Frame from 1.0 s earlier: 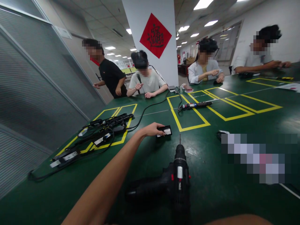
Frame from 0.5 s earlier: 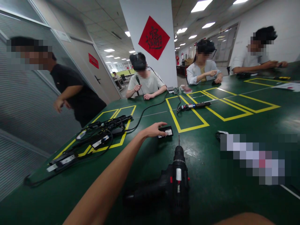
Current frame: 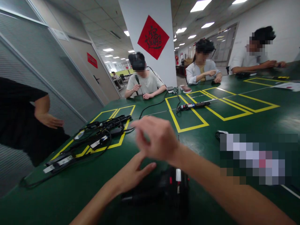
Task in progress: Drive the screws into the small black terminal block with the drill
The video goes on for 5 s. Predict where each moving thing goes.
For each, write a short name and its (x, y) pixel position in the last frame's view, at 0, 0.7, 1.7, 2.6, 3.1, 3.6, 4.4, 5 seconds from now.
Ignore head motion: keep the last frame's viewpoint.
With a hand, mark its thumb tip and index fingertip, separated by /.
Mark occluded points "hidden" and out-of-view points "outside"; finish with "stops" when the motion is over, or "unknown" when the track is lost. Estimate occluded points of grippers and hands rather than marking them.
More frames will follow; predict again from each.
black cordless drill: (171, 186) (173, 191) (122, 161) (123, 171) (129, 179) (135, 181) (127, 171) (127, 173)

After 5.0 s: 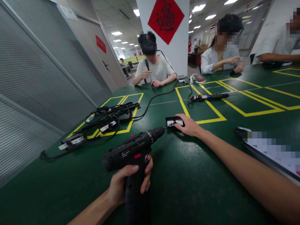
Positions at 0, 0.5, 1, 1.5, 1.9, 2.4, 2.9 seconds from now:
left hand: (138, 167)/(150, 161) (139, 164)/(151, 158) (140, 164)/(151, 158) (142, 165)/(153, 157) (142, 163)/(153, 158) (143, 161)/(154, 157) (144, 160)/(154, 157)

